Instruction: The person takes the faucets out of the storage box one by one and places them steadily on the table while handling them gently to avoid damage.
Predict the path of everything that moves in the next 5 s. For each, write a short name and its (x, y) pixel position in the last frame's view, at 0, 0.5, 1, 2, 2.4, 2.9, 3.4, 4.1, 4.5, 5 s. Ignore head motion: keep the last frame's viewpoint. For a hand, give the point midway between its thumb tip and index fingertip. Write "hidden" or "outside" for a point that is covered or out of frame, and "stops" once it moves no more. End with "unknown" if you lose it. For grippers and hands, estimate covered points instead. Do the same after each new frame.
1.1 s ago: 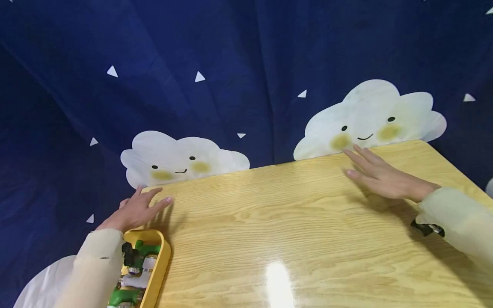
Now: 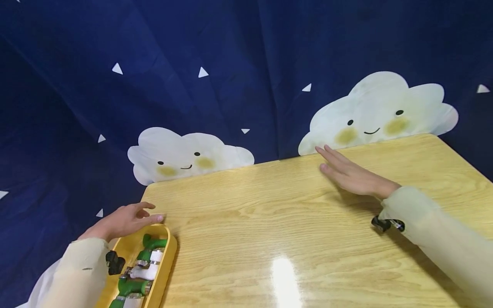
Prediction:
yellow plastic storage box: (140, 269) (140, 269) (140, 269) (138, 274) (140, 274) (142, 274) (149, 271) (157, 269) (163, 266) (172, 261)
white plastic faucet: (132, 303) (132, 303) (132, 303) outside outside outside outside (160, 307) (167, 301) (178, 295)
left hand: (160, 212) (147, 218) (141, 222) (129, 239) (128, 240) (131, 239) (138, 236) (147, 233) (150, 237) (159, 241)
right hand: (321, 156) (306, 165) (284, 177) (251, 200) (234, 217) (218, 236) (207, 247) (192, 257) (194, 253) (201, 248)

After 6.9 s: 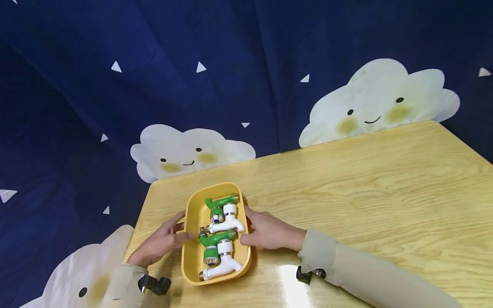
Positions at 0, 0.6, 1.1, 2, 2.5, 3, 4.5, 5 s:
yellow plastic storage box: (216, 234) (232, 223) (235, 219) (249, 207) (252, 203) (257, 199) (265, 192) (265, 193)
white plastic faucet: (226, 264) (241, 252) (243, 248) (257, 235) (259, 230) (264, 225) (272, 217) (272, 217)
left hand: (195, 220) (209, 211) (212, 207) (224, 196) (228, 194) (232, 189) (240, 184) (241, 183)
right hand: (241, 220) (258, 211) (260, 206) (272, 196) (276, 193) (280, 187) (287, 181) (288, 182)

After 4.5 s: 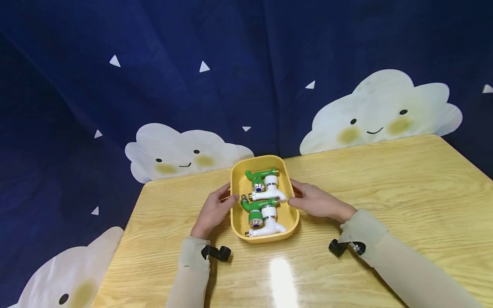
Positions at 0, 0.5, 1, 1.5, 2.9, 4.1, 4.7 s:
left hand: (238, 188) (239, 188) (240, 187) (240, 191) (239, 195) (239, 198) (236, 200)

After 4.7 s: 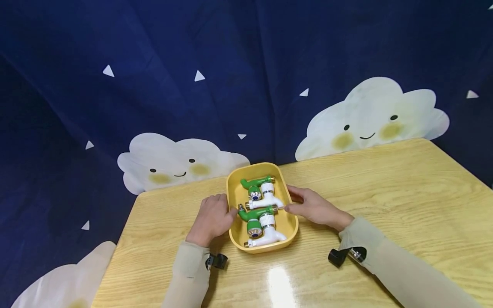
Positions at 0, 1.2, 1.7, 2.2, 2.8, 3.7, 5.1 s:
right hand: (285, 196) (287, 190) (291, 186) (292, 182) (289, 182) (284, 190) (274, 205)

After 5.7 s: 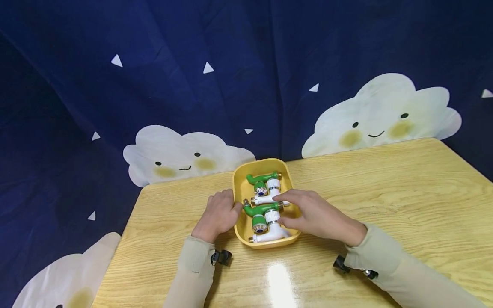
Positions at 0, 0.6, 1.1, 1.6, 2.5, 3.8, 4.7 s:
right hand: (279, 210) (276, 215) (276, 221) (277, 224) (278, 227) (282, 228) (286, 233)

